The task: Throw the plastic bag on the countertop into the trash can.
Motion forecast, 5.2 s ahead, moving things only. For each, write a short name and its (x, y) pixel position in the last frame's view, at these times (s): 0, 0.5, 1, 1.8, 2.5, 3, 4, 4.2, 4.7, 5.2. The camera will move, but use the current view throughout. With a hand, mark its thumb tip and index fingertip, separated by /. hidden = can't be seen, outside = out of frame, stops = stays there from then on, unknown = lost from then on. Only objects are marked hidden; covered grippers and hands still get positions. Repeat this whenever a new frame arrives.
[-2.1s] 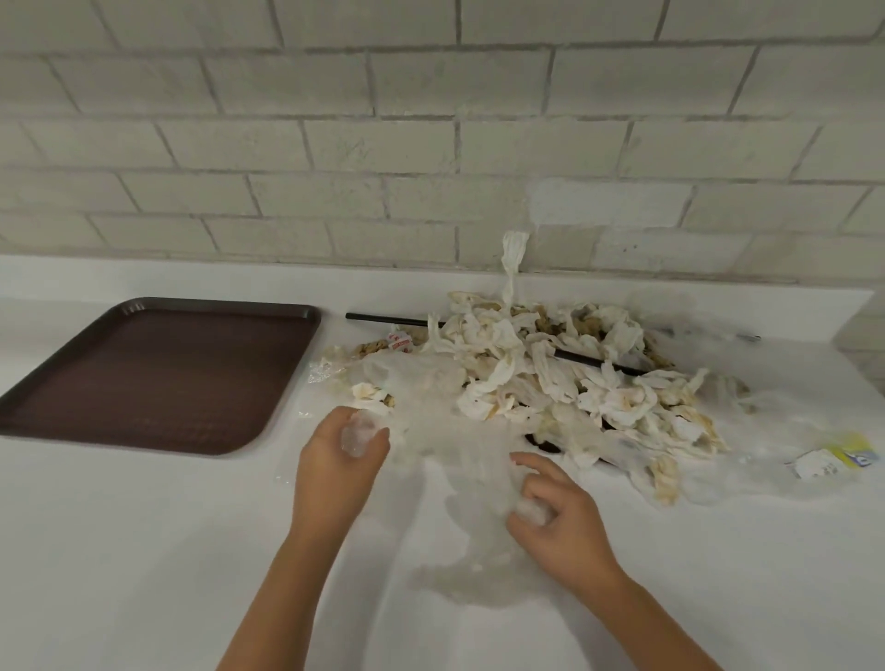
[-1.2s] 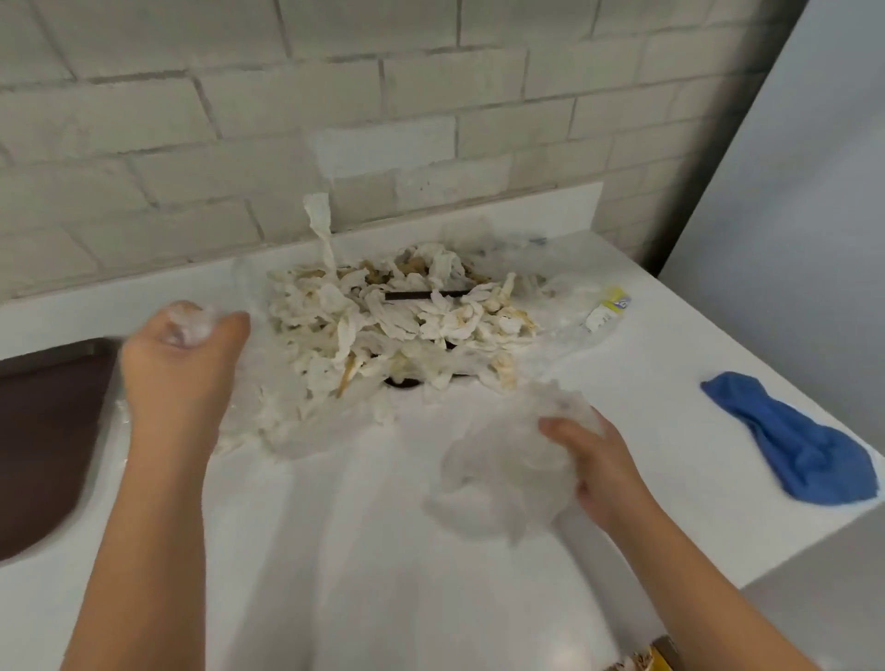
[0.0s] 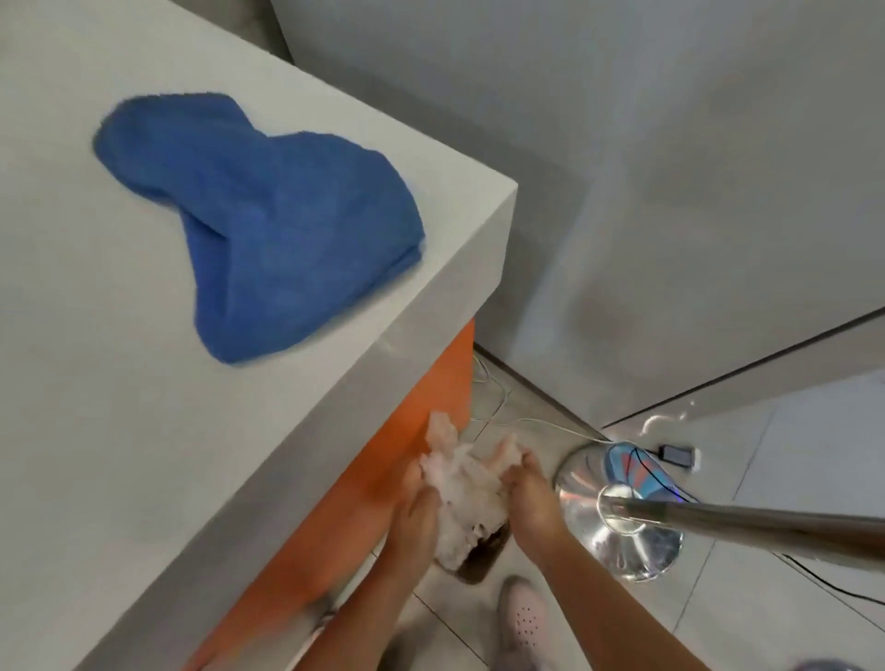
crumpled clear plastic bag: (466, 495) (458, 497) (446, 506) (458, 571) hidden hidden hidden hidden hidden hidden
left hand: (443, 489)/(445, 475) (455, 493)/(447, 478) (444, 525)/(452, 508) (447, 518)/(457, 497) unknown
right hand: (507, 473)/(499, 452) (479, 506)/(474, 490) (477, 528)/(477, 507) (458, 506)/(454, 482) outside outside outside outside outside outside

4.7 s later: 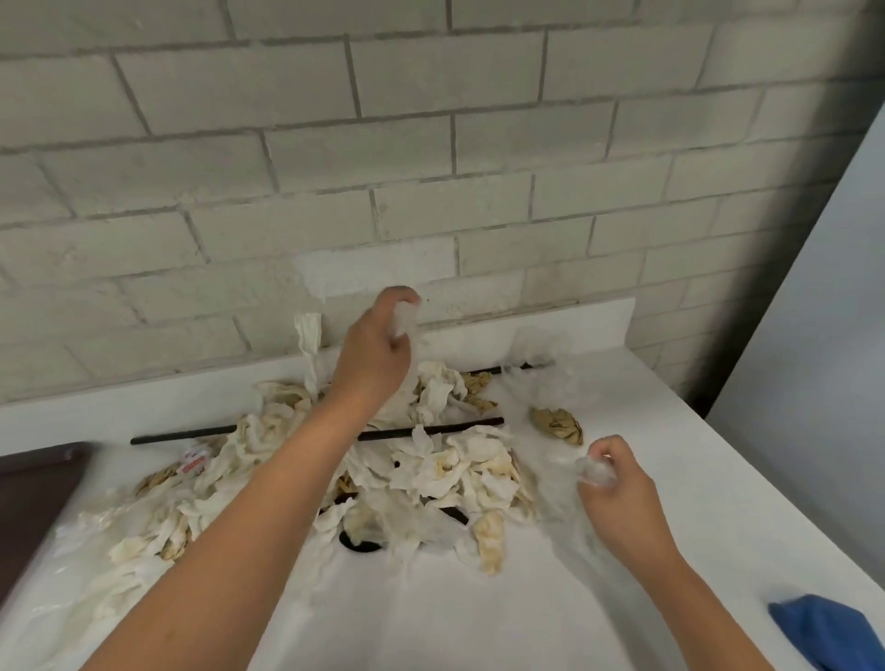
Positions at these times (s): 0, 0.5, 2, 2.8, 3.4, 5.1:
clear plastic bag with yellow label: (574, 491) (561, 404) (404, 528) (349, 560) (369, 560) (518, 373)
clear plastic wrappers: (402, 325) (454, 405) (216, 542) (13, 612) (47, 584) (150, 426)
left hand: (396, 333)/(417, 309) (465, 408)/(446, 401) (218, 527)/(234, 512) (29, 594)/(57, 573) (73, 566)/(71, 590) (183, 406)/(176, 414)
right hand: (589, 481)/(584, 469) (521, 355)/(560, 349) (403, 530)/(402, 504) (329, 536)/(310, 532) (347, 553)/(368, 509) (480, 329)/(503, 331)

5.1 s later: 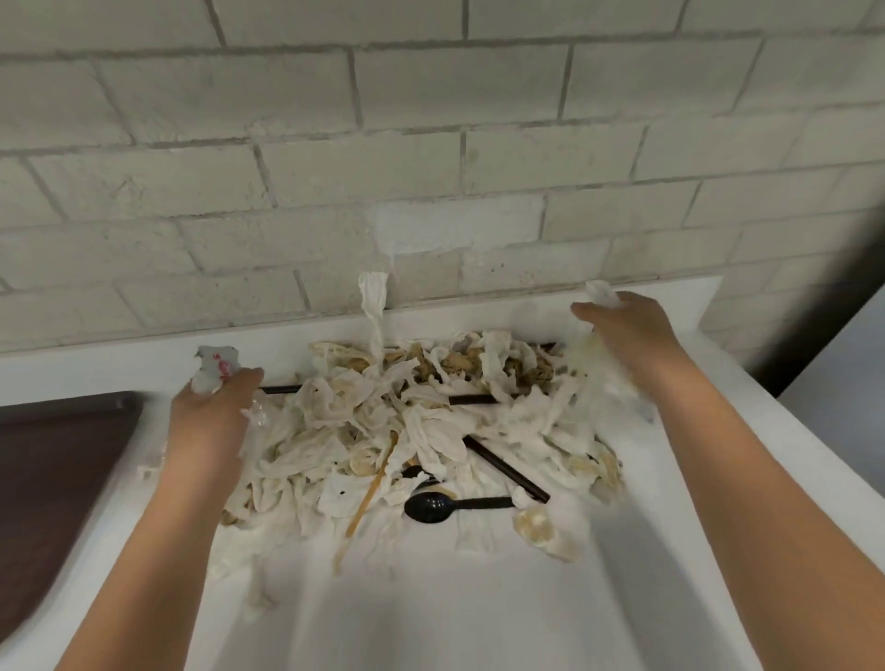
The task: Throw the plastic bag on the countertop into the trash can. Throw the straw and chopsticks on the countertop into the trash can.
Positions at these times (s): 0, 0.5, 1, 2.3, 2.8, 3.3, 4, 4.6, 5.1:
clear plastic bag with yellow label: (606, 353) (581, 357) (803, 480) outside outside outside outside hidden hidden
clear plastic wrappers: (228, 387) (311, 434) (420, 496) outside outside outside hidden hidden hidden
right hand: (574, 303)/(592, 305) (568, 315)/(581, 335) (755, 392)/(740, 385) outside outside outside outside outside (522, 517)/(513, 529)

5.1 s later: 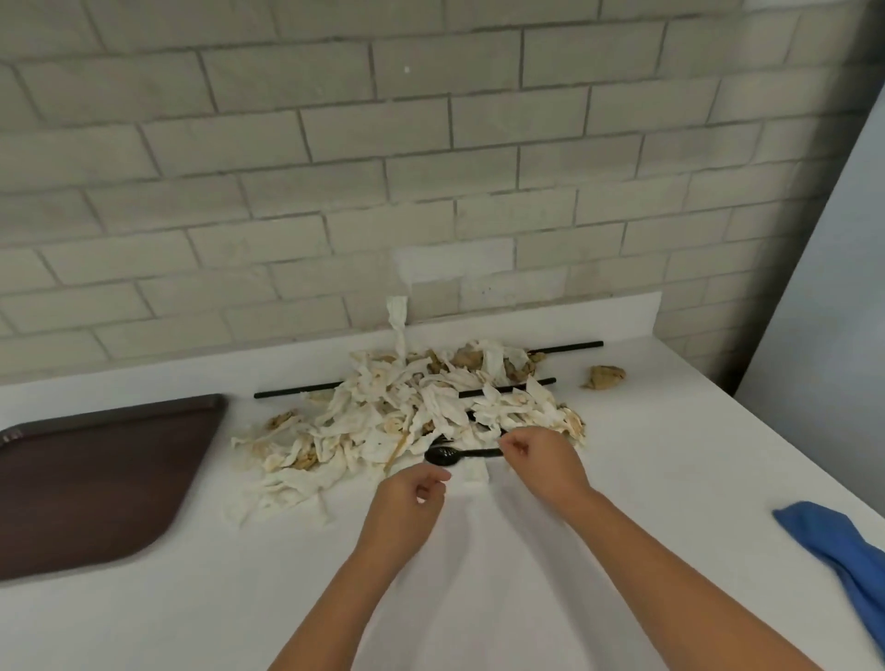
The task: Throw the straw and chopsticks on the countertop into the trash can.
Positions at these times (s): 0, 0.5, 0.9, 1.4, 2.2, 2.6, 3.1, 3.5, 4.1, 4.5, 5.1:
black straw: (299, 389) (299, 389) (299, 389) (303, 387) (312, 354) (335, 349) (427, 334) (528, 360) (384, 281) (366, 446) (343, 465)
black straw: (505, 389) (505, 389) (505, 389) (502, 394) (502, 360) (539, 325) (573, 327) (614, 334) (464, 406) (443, 454) (461, 418)
black straw: (564, 347) (564, 347) (564, 347) (564, 347) (564, 347) (564, 347) (564, 347) (572, 350) (392, 262) (371, 427) (348, 448)
black straw: (529, 440) (490, 418) (503, 389) (499, 336) (501, 336) (534, 311) (568, 315) (611, 316) (472, 368) (441, 430) (456, 398)
black plastic spoon: (459, 454) (475, 453) (433, 410) (329, 361) (323, 341) (353, 305) (449, 301) (426, 285) (388, 260) hidden hidden
left hand: (439, 484)/(453, 478) (453, 462)/(469, 455) (426, 416)/(437, 412) (326, 369)/(327, 375) (332, 345)/(320, 355) (367, 303)/(366, 316) (469, 309)/(457, 315) (548, 353)/(548, 351) (403, 258)/(398, 270) (395, 427)/(386, 432) (365, 459)/(361, 457)
right hand: (503, 441)/(498, 453) (509, 436)/(489, 417) (516, 398)/(506, 388) (527, 355)/(522, 356) (515, 360)/(518, 353) (542, 326)/(545, 330) (574, 325)/(575, 333) (610, 339)/(613, 354) (469, 399)/(482, 413) (429, 450)/(429, 425) (456, 413)/(456, 417)

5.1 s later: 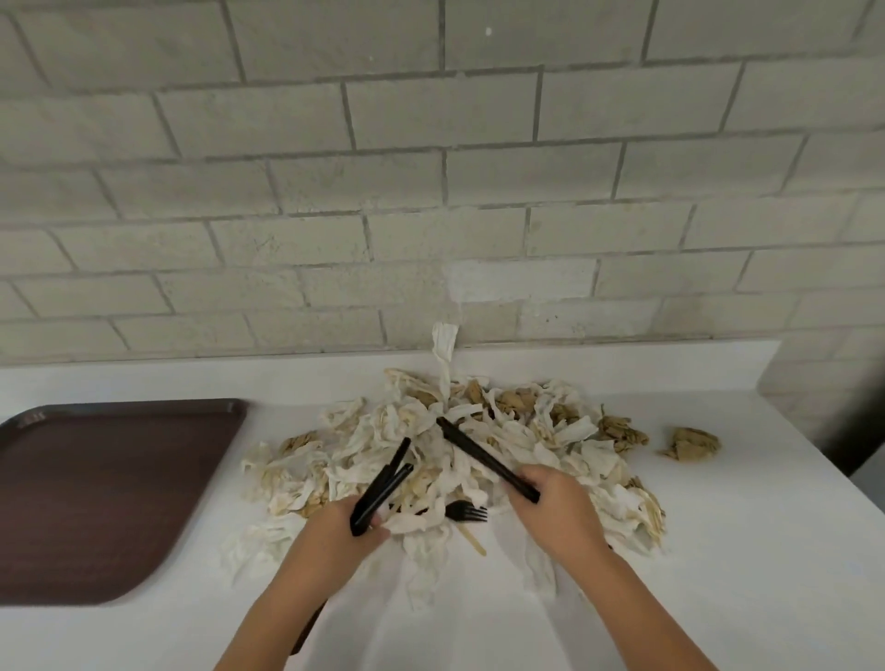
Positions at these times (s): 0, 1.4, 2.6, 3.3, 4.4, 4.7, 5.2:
black straw: (359, 519) (399, 521) (438, 492) (398, 411) (276, 487) (383, 448) (364, 559)
black straw: (505, 473) (543, 530) (580, 575) (635, 569) (539, 468) (558, 416) (490, 380)
black straw: (365, 509) (404, 514) (439, 493) (404, 413) (276, 478) (383, 440) (369, 548)
black straw: (505, 473) (536, 544) (569, 579) (627, 576) (534, 478) (552, 424) (484, 384)
black plastic spoon: hidden hidden hidden (391, 389) (266, 445) hidden hidden
black plastic fork: (465, 512) (501, 562) (518, 595) (562, 532) (511, 437) (522, 386) (470, 381)
wooden chopstick: hidden hidden hidden (434, 385) (289, 465) hidden hidden
left hand: (385, 528)/(379, 527) (436, 518)/(420, 528) (459, 501)/(457, 491) (437, 398)/(432, 402) (305, 437)/(306, 457) (437, 447)/(409, 407) (406, 547)/(424, 514)
right hand: (502, 483)/(500, 486) (531, 586)/(536, 581) (555, 612)/(574, 627) (587, 581)/(592, 602) (507, 471)/(499, 483) (528, 416)/(513, 416) (473, 401)/(483, 411)

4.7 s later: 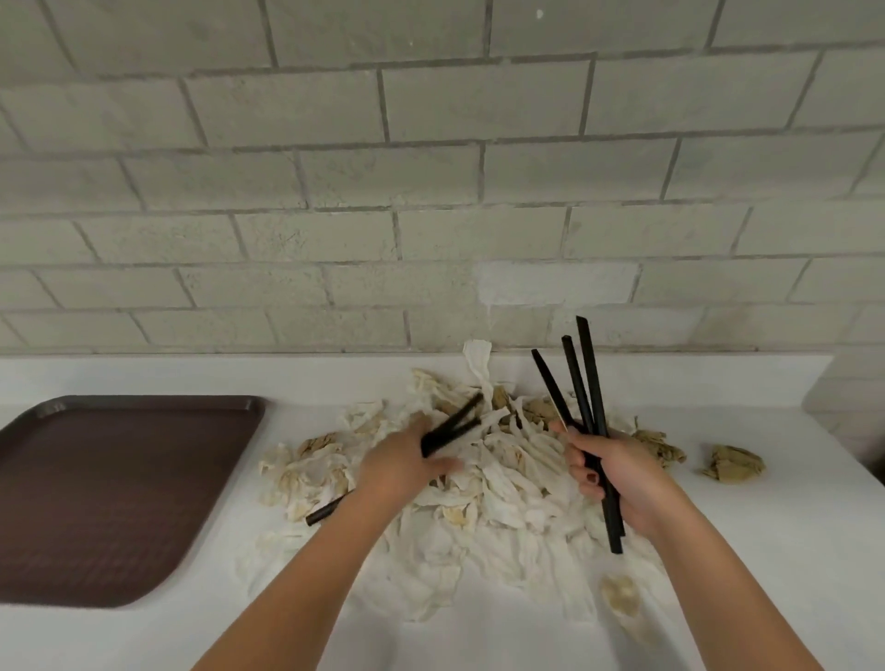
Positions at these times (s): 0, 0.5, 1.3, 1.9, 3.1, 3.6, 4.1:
black straw: (408, 457) (387, 574) (434, 457) (341, 412) (410, 476) (358, 455) (302, 469)
black straw: (597, 432) (522, 390) (540, 393) (495, 402) (601, 347) (442, 399) (474, 361)
black straw: (411, 451) (393, 571) (436, 454) (346, 406) (416, 474) (363, 449) (307, 469)
black straw: (590, 440) (515, 394) (534, 400) (491, 408) (592, 351) (440, 403) (472, 366)
black plastic fork: (557, 397) (500, 389) (519, 404) (479, 415) (566, 325) (423, 408) (459, 377)
left hand: (465, 458)/(434, 414) (431, 564)/(449, 528) (464, 450)/(449, 442) (351, 425)/(345, 439) (442, 474)/(436, 469) (399, 444)/(387, 462) (332, 430)/(345, 429)
right hand: (564, 430)/(547, 430) (504, 411)/(513, 422) (523, 427)/(532, 432) (498, 438)/(512, 439) (556, 352)/(552, 362) (452, 430)/(457, 411) (474, 397)/(485, 392)

